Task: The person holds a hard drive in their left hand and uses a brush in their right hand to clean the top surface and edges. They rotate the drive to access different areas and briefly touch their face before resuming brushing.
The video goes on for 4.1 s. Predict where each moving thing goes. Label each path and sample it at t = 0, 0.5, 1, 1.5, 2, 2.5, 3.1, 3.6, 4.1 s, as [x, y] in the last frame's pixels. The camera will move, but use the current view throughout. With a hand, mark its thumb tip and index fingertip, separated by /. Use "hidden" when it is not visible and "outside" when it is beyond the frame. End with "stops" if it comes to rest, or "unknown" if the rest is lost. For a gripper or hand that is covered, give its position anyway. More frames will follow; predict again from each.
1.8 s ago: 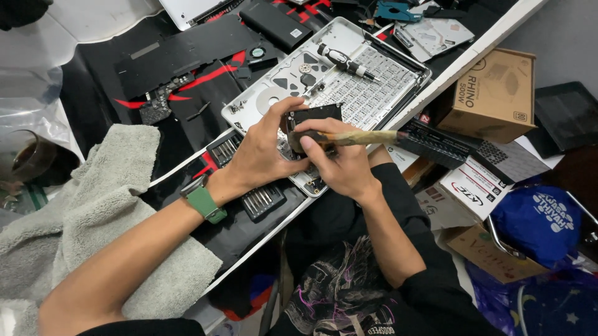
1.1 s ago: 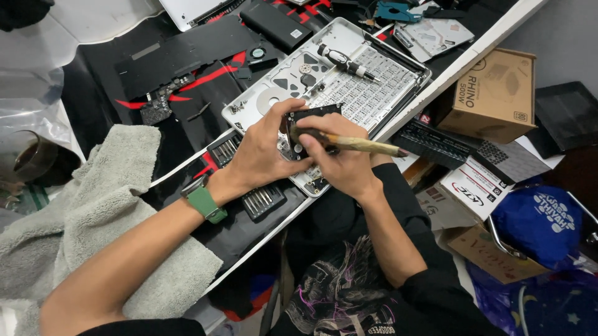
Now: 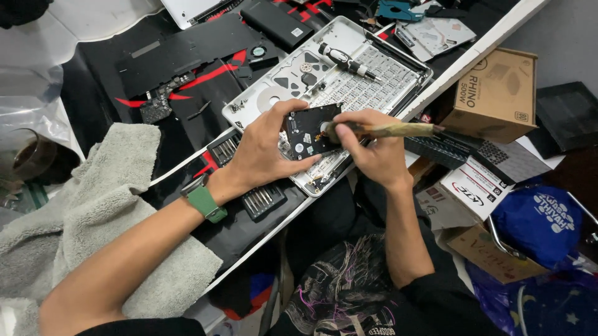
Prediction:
wooden-handled brush: [381, 130] [356, 150] [346, 145] [350, 143] stops
right hand: [335, 124]/[333, 120] [308, 139]/[304, 134] [297, 137]/[293, 131] [302, 132]/[297, 125] [302, 134]/[297, 127] [303, 134]/[298, 127] [303, 135]/[298, 127] [302, 134]/[298, 127] [311, 123]/[306, 113]

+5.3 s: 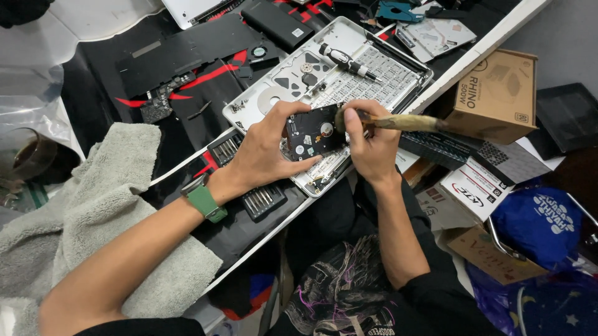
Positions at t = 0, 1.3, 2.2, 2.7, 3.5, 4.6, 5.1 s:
wooden-handled brush: [391, 121] [360, 144] [381, 131] [347, 144] [348, 146] hidden hidden
right hand: [344, 108]/[338, 108] [313, 135]/[310, 134] [337, 110]/[330, 107] [301, 131]/[297, 124] [302, 132]/[298, 126] unknown

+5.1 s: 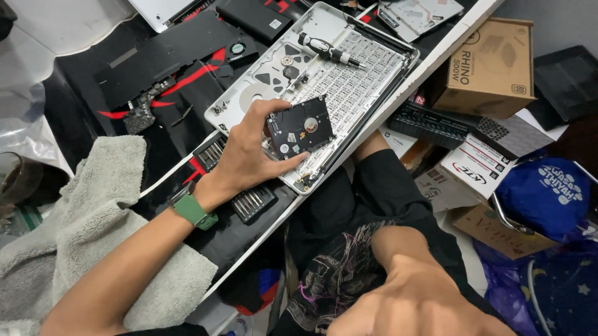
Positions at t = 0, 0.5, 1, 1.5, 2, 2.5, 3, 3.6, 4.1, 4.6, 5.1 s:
black hard drive: [300, 128] [298, 125] [277, 102] [287, 103] [285, 108] stops
wooden-handled brush: hidden hidden [351, 85] [331, 95] [347, 124] [336, 123] [341, 119] [343, 116] stops
left hand: [302, 151]/[284, 103] [306, 151]/[286, 109] [274, 113]/[273, 89] [277, 114]/[277, 138] [276, 111]/[265, 136] stops

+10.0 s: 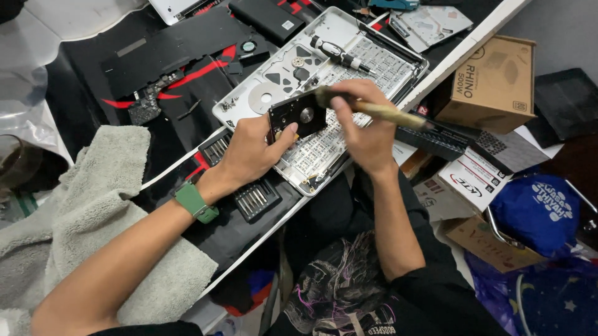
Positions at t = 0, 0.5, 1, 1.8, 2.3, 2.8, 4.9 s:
right hand: [332, 96]/[331, 88] [337, 106]/[332, 104] [340, 101]/[332, 99] [333, 107]/[325, 104] [333, 105]/[325, 101] [336, 102]/[329, 98] unknown

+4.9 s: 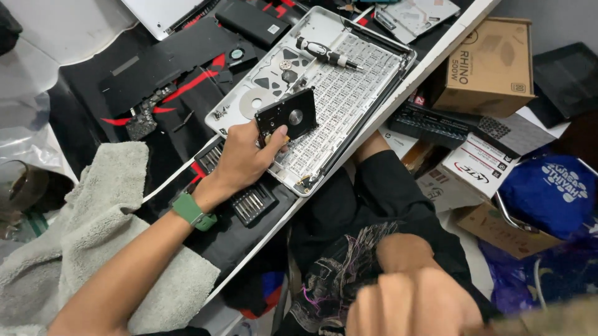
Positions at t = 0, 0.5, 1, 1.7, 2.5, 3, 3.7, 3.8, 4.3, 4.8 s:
wooden-handled brush: hidden hidden [530, 307] [358, 96] [391, 109] [343, 131] [334, 136] stops
left hand: [285, 132]/[277, 149] [286, 134]/[277, 148] [283, 128]/[272, 144] [275, 131]/[277, 85] [293, 146]/[275, 92] [296, 151]/[286, 93] stops

